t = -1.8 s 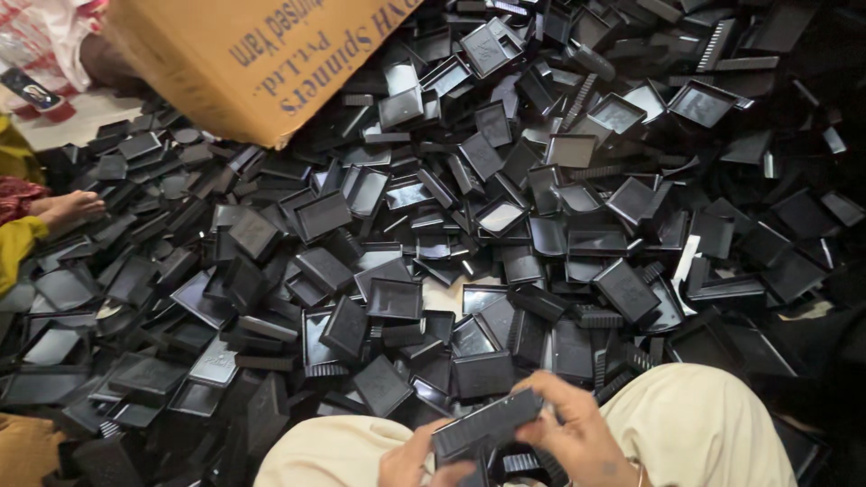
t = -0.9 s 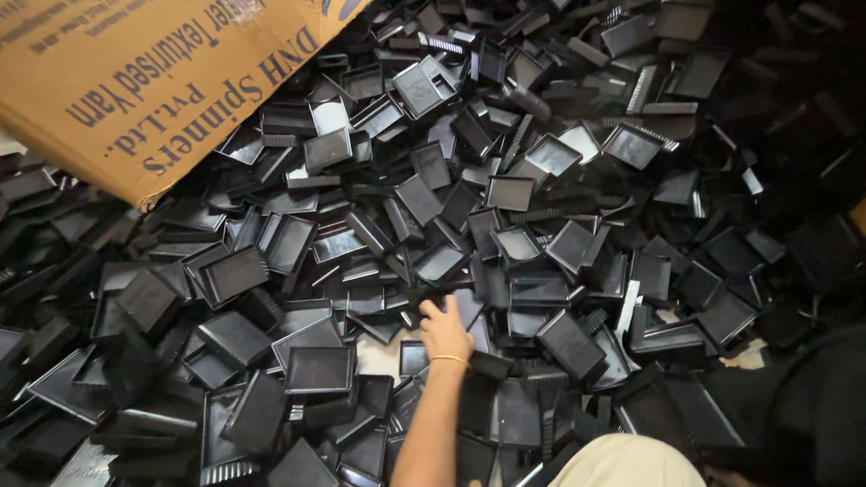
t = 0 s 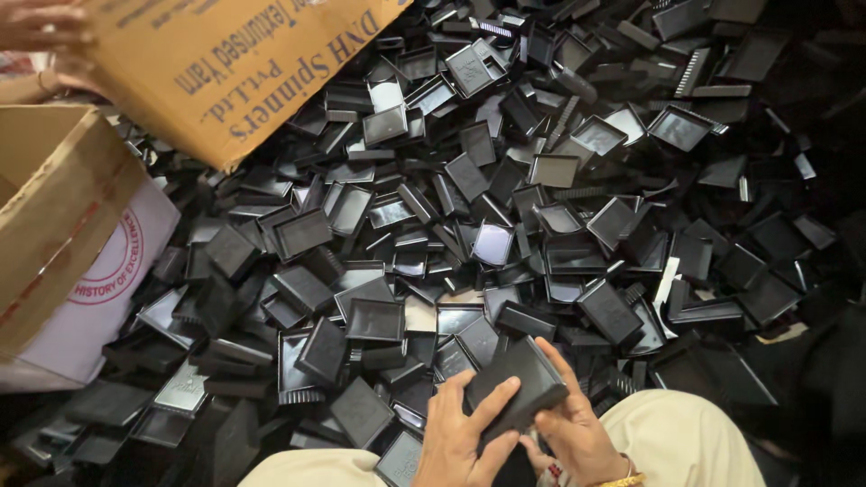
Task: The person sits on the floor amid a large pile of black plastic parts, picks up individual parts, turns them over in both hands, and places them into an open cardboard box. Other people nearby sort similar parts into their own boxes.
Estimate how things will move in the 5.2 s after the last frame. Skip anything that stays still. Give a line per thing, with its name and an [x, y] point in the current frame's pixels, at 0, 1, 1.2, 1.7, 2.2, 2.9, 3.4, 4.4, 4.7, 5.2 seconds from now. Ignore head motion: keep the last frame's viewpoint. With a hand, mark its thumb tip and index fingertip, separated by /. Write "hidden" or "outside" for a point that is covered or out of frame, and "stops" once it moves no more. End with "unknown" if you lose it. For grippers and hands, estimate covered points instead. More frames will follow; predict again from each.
black plastic case: [514, 387] [484, 454] outside outside hidden hidden hidden hidden hidden hidden
black plastic case: hidden hidden hidden hidden hidden [498, 436] [549, 382] [394, 390] [469, 411] [478, 425]
left hand: [515, 446]/[512, 391] outside/[449, 468] outside [435, 371]/[438, 369] [431, 315]/[423, 298] [445, 321]/[424, 295] [426, 312]/[414, 287] [399, 436]/[384, 385] [461, 471]/[461, 413] [450, 469]/[447, 420]
right hand: [534, 432]/[541, 356] [518, 463]/[511, 422] [498, 476]/[492, 442] [495, 455]/[447, 405] [503, 432]/[475, 389] [516, 465]/[496, 395] [584, 359]/[563, 342] [508, 379]/[507, 349] [507, 437]/[488, 357] [504, 441]/[478, 386]

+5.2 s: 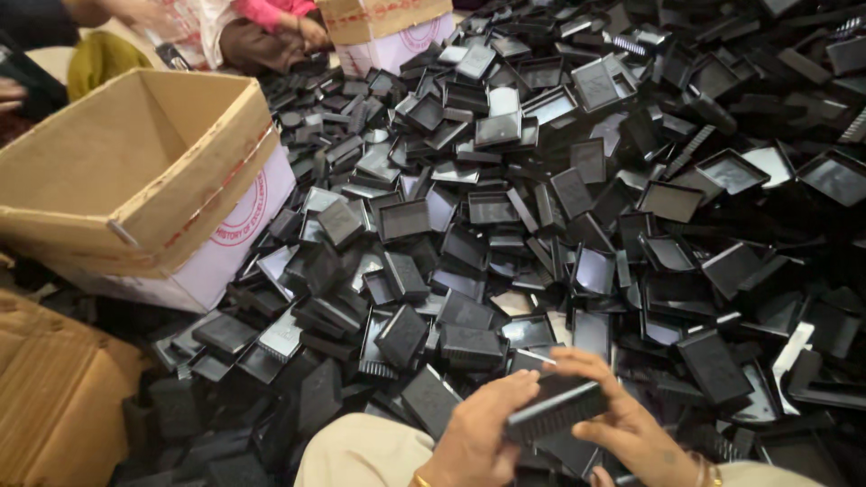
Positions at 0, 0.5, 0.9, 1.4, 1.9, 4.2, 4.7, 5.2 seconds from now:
worn brown and white cardboard box: hidden [749, 232] [749, 232] [749, 232] [749, 232] [749, 172] outside [826, 13]
black plastic case: [555, 409] [458, 486] outside outside outside hidden hidden hidden
black plastic case: hidden hidden [525, 479] [410, 460] outside hidden hidden hidden
left hand: [522, 439]/[532, 390] outside/[448, 456] outside/[501, 461] outside/[375, 433] outside [596, 294]/[640, 259] outside [753, 55]/[736, 57]
right hand: [575, 434]/[557, 375] outside/[526, 460] outside/[533, 457] outside outside [773, 344]/[752, 313] unknown

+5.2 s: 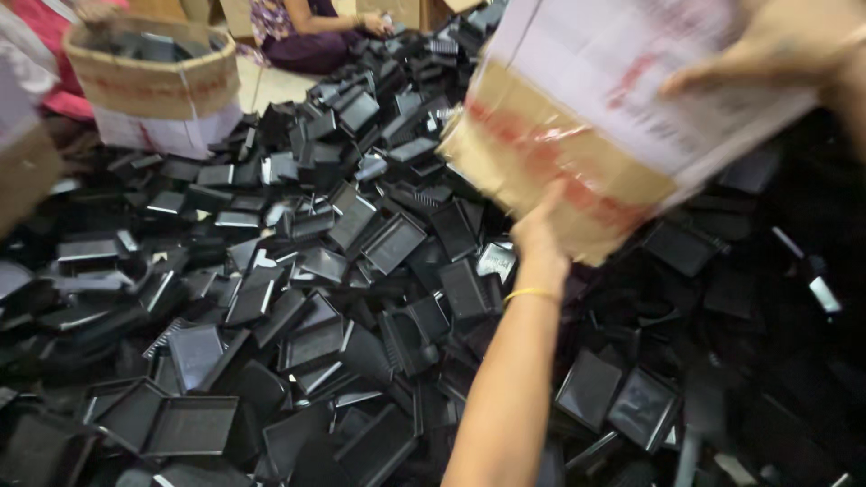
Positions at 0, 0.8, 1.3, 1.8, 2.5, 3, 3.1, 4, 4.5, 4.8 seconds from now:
worn brown and white cardboard box: [622, 115] [428, 256] [283, 462] [664, 88] [620, 209] [449, 350] [401, 394] [430, 32] [437, 179] [452, 276]
left hand: [566, 153]/[554, 148] [365, 426]/[381, 404] outside/[155, 464] [518, 150]/[540, 134] [499, 289]/[500, 276] outside/[285, 468] outside [288, 65]/[325, 39] [383, 313]/[390, 300] [388, 427]/[411, 401]
right hand: [633, 122]/outside [428, 320]/[385, 204] outside [605, 70]/outside [663, 230]/[680, 134] [485, 442]/[480, 274] outside/[412, 313] unknown

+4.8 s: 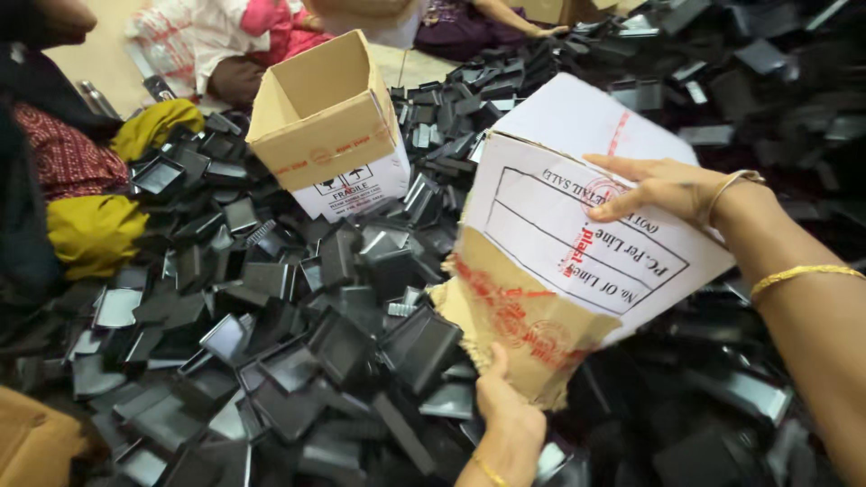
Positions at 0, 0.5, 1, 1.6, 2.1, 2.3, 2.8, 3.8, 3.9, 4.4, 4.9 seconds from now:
worn brown and white cardboard box: [575, 237] [528, 397] outside [722, 251] [712, 269] [688, 270] [674, 274] [677, 292] stops
black plastic case: hidden hidden hidden hidden hidden hidden hidden outside outside [537, 483] outside
left hand: [495, 345]/[511, 335] outside/[396, 476] [398, 364]/[414, 286] outside [647, 336]/[641, 315] [646, 356]/[635, 330] [662, 303]/[684, 262] outside/[557, 463] outside/[546, 457] outside/[543, 455] outside/[522, 449]
right hand: [591, 219]/[584, 167] [553, 432]/[543, 281] unknown

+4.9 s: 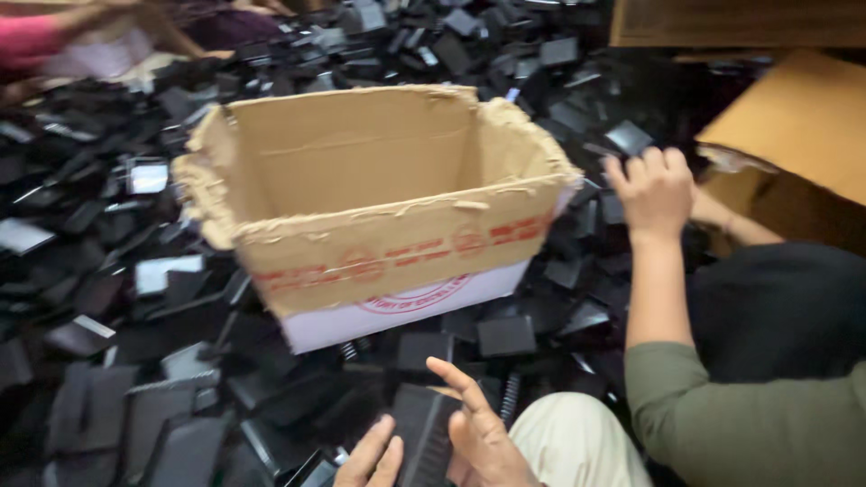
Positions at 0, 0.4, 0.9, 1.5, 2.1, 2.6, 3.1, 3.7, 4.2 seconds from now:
black plastic case: [422, 436] [409, 143] hidden hidden hidden hidden hidden hidden hidden
black ribbed plastic case half: hidden hidden [422, 352] [537, 371] [455, 435] [460, 478] outside [519, 484] hidden
black plastic case half: hidden hidden hidden [375, 372] [443, 433] [451, 485] outside [515, 486] hidden
left hand: [396, 437]/[378, 400] [323, 454]/[265, 412] [380, 380]/[371, 362] [404, 422]/[391, 398] [440, 428]/[422, 387] outside/[439, 475] outside outside [312, 419]/[287, 396]
right hand: [440, 375]/[441, 349] [447, 219]/[444, 178] [428, 378]/[424, 334] [533, 371]/[539, 327] [491, 401]/[449, 395] [521, 456]/[471, 400] outside/[493, 435] [590, 438]/[533, 394] [335, 474]/[339, 427]

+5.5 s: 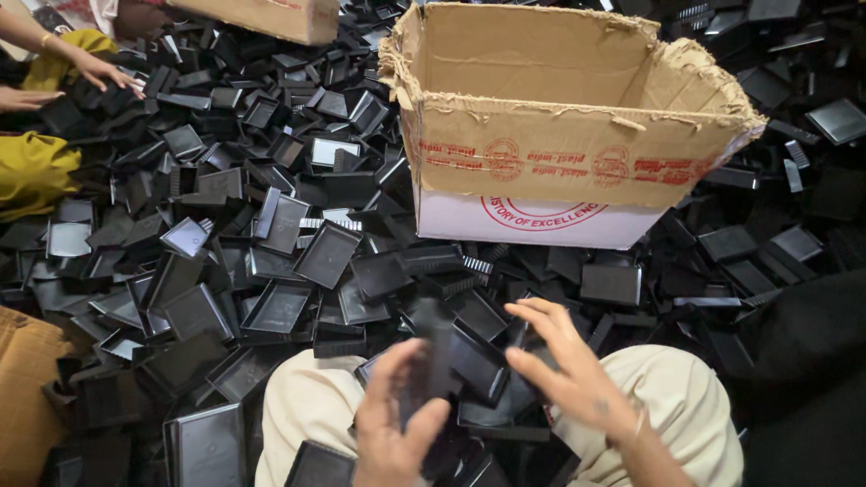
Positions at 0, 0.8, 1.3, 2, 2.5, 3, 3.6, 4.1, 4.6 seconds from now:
black plastic case: [425, 365] [480, 376] [477, 382] [607, 10] hidden hidden hidden hidden hidden
black ribbed plastic case half: hidden hidden hidden hidden [455, 297] [487, 389] [507, 399] [513, 402] [500, 380]
black plastic case half: hidden hidden hidden hidden [364, 319] [451, 389] [465, 405] [478, 411] [493, 370]
left hand: [446, 409]/[420, 347] [471, 430]/[469, 371] [467, 441]/[467, 374] [390, 270]/[387, 255] [359, 347]/[357, 313] [494, 444]/[454, 311] [468, 444]/[484, 389] [464, 441]/[480, 380] [475, 426]/[469, 351]
right hand: [508, 354]/[507, 304] [520, 413]/[522, 321] [520, 404]/[527, 322] [552, 139]/[553, 106] [476, 328]/[472, 303] [505, 443]/[497, 344] [502, 456]/[508, 349] [525, 458]/[514, 353] [521, 399]/[527, 318]

